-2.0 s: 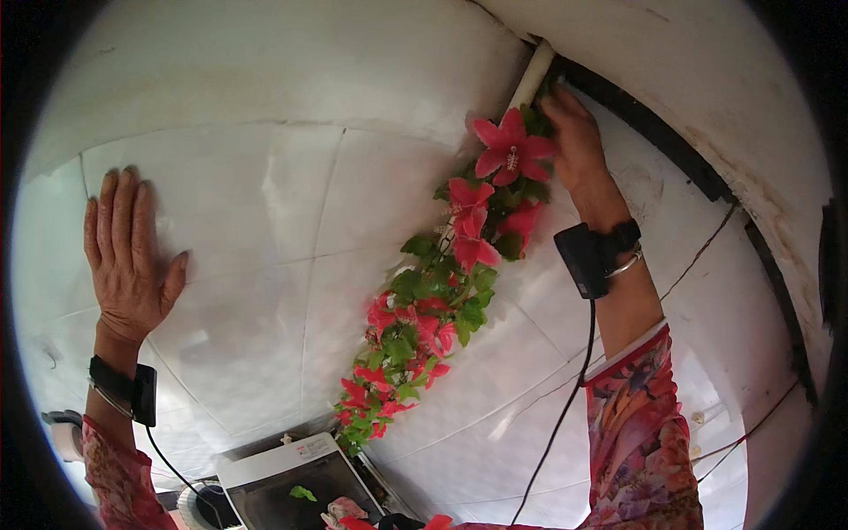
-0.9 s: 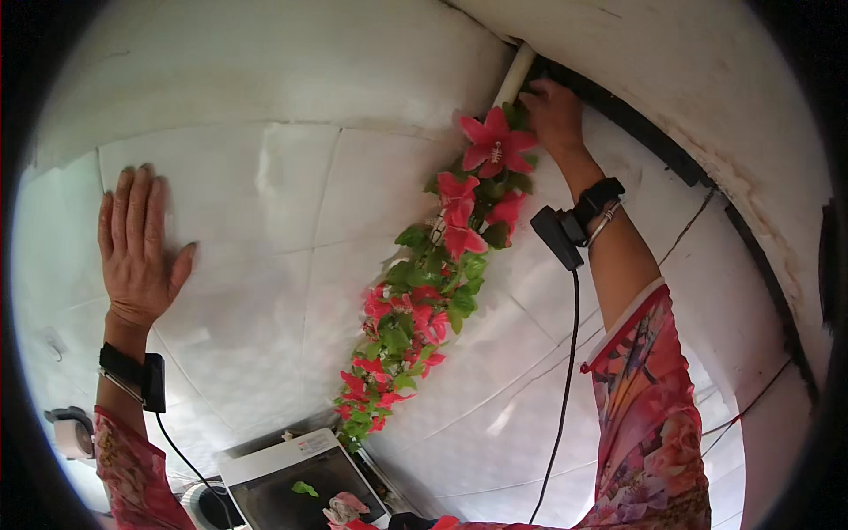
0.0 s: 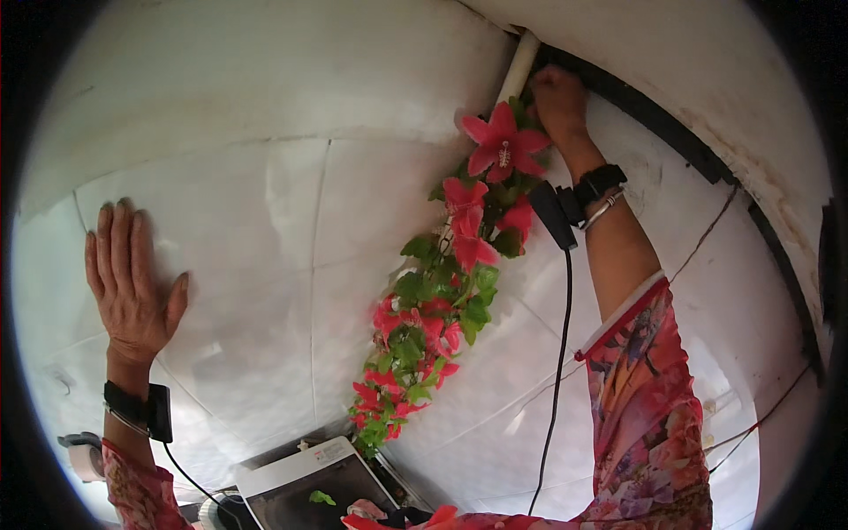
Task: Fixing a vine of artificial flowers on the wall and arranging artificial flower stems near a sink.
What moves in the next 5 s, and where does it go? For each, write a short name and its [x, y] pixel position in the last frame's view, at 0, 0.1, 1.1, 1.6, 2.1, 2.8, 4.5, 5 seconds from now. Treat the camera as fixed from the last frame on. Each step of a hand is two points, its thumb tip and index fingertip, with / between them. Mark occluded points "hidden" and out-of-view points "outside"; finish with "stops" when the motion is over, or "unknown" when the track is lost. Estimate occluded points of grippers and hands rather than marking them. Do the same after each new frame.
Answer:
artificial vine with red flowers: [440, 284] [439, 286] [437, 291] [437, 295] [437, 289] [438, 297] [411, 353] [411, 353]
right hand: [534, 76]/[531, 79] [535, 75]/[534, 77] [539, 80]/[537, 74] [532, 101]/[533, 93] [527, 90]/[529, 85] [551, 80]/[543, 86] unknown

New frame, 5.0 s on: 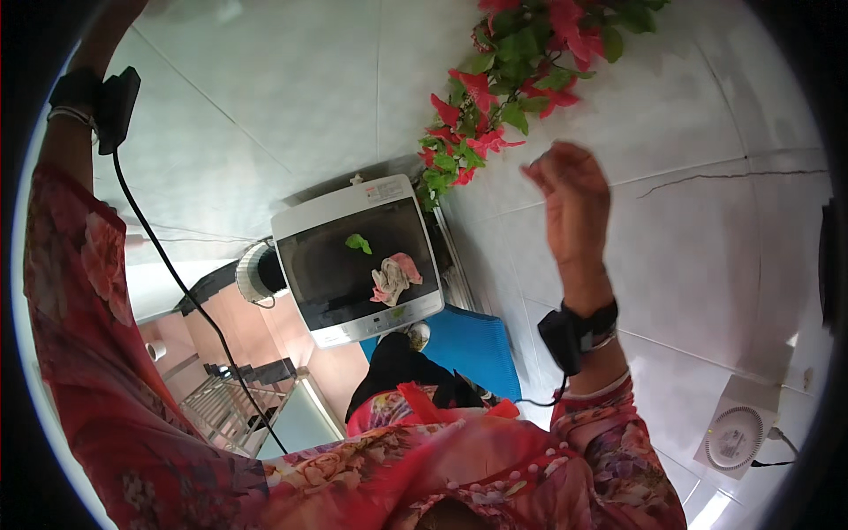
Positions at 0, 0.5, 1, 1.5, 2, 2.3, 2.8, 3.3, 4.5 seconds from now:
artificial vine with red flowers: [537, 46] [537, 46] [537, 46] [537, 46] [537, 46] [537, 46] [537, 46] [494, 81] [507, 113]
small green artificial leaf sprig: [358, 244] [358, 244] [358, 249] [359, 239] [416, 245] [417, 245] [419, 225] [402, 255] [476, 149]
right hand: [548, 153]/[552, 140] [491, 246]/[482, 252] [456, 257]/[455, 260] [447, 259]/[447, 261] [419, 242]/[420, 236] [430, 236]/[429, 234] [476, 187]/[476, 179] [476, 122]/[478, 118] [497, 150]/[495, 146]

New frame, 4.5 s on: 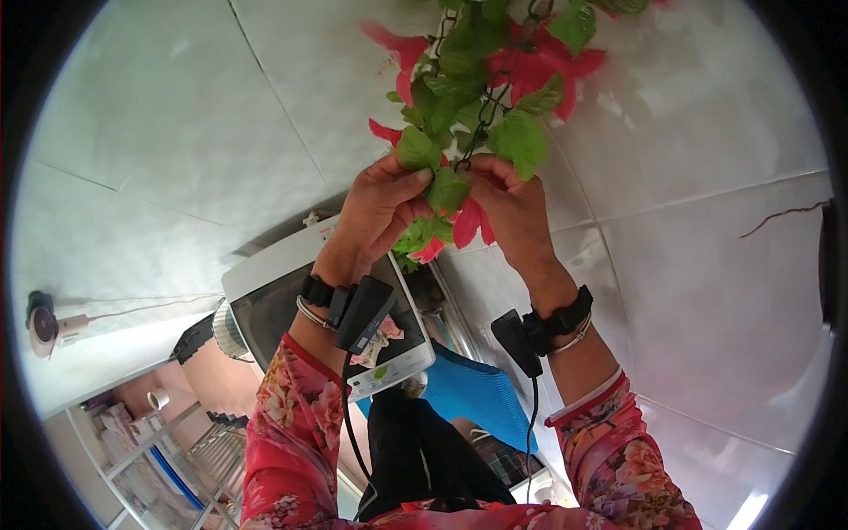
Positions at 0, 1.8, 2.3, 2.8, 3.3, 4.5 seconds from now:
small green artificial leaf sprig: [435, 171] [428, 174] [430, 165] [445, 162] [459, 151] [456, 147]
left hand: [423, 164]/[437, 152] [426, 166]/[445, 160] [428, 164]/[446, 157] [444, 156]/[456, 150] [443, 152]/[442, 144] [438, 151]/[443, 145]
right hand: [465, 172]/[462, 163] [471, 184]/[476, 174] [466, 180]/[476, 173] [467, 169]/[476, 166] [480, 169]/[480, 156] [478, 167]/[469, 150]

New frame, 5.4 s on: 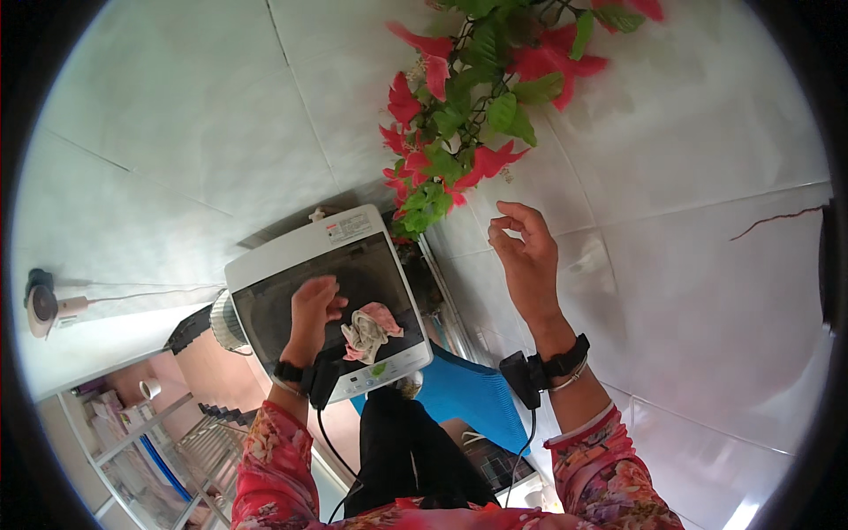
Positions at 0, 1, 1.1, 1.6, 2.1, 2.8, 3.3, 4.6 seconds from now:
artificial vine with red flowers: [480, 86] [480, 86] [480, 86] [491, 53] [492, 55] [495, 58] [494, 57] [509, 85]
left hand: [333, 279]/[336, 275] [392, 262]/[397, 252] [400, 268]/[404, 257] [454, 180]/[442, 151] [411, 143]/[416, 133] [460, 140]/[476, 118] [425, 131]/[431, 121] [303, 353]/[299, 348]
right hand: [493, 229]/[508, 191] [484, 254]/[482, 233] [492, 256]/[490, 235] [500, 256]/[497, 238] [507, 236]/[513, 205] [476, 191]/[494, 140] [494, 205]/[521, 157] [454, 289]/[461, 258]

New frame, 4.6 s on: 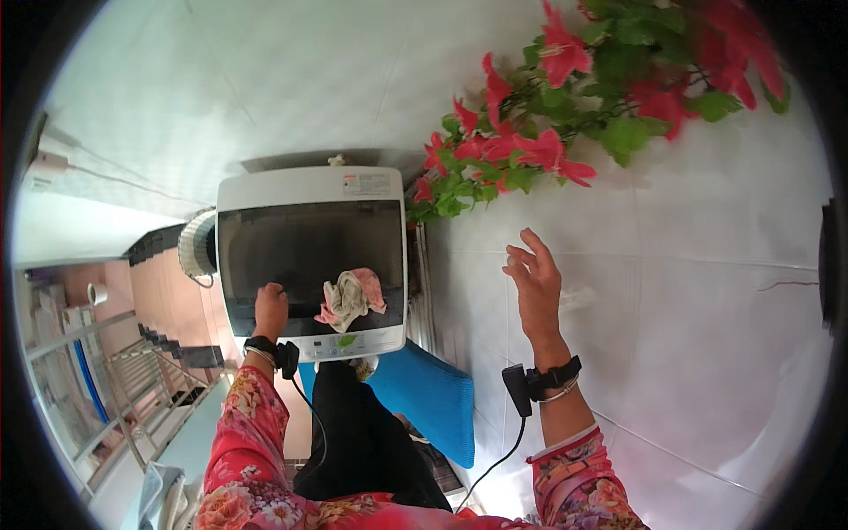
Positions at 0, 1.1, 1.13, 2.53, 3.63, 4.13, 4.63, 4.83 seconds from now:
artificial vine with red flowers: [596, 99] [596, 99] [596, 99] [580, 105] [581, 104] [579, 98] stops
left hand: [283, 291]/[280, 284] [393, 202]/[395, 188] [412, 190]/[414, 174] [447, 186]/[463, 169] [481, 160]/[483, 146] [497, 161]/[507, 145] [528, 195]/[531, 180] [531, 198]/[533, 180]
right hand: [512, 258]/[524, 230] [476, 221]/[498, 187] [479, 217]/[501, 181] [500, 164]/[499, 152] [528, 166]/[541, 149] [541, 166]/[562, 131] [512, 132]/[541, 100] [505, 123]/[539, 95]

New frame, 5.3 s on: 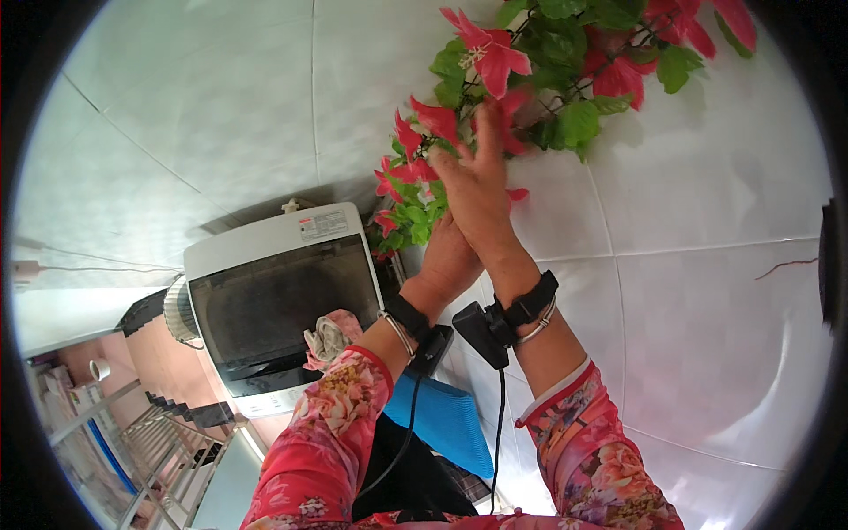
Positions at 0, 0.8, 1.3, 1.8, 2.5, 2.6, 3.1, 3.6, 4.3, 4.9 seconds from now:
artificial vine with red flowers: [519, 95] [513, 97] [512, 116] stops
left hand: [494, 233]/[495, 206] [465, 233]/[459, 192] [436, 245]/[410, 193] [264, 359]/[249, 342] [229, 376]/[204, 364] [228, 378]/[203, 366] [232, 370]/[207, 359] unknown
right hand: [434, 144]/[478, 103] [404, 217]/[400, 167] [466, 286]/[455, 268] [428, 341]/[424, 323] [326, 404]/[327, 391] [318, 409]/[320, 396] [330, 403]/[329, 389] [364, 383]/[363, 371] [329, 451]/[326, 440] outside

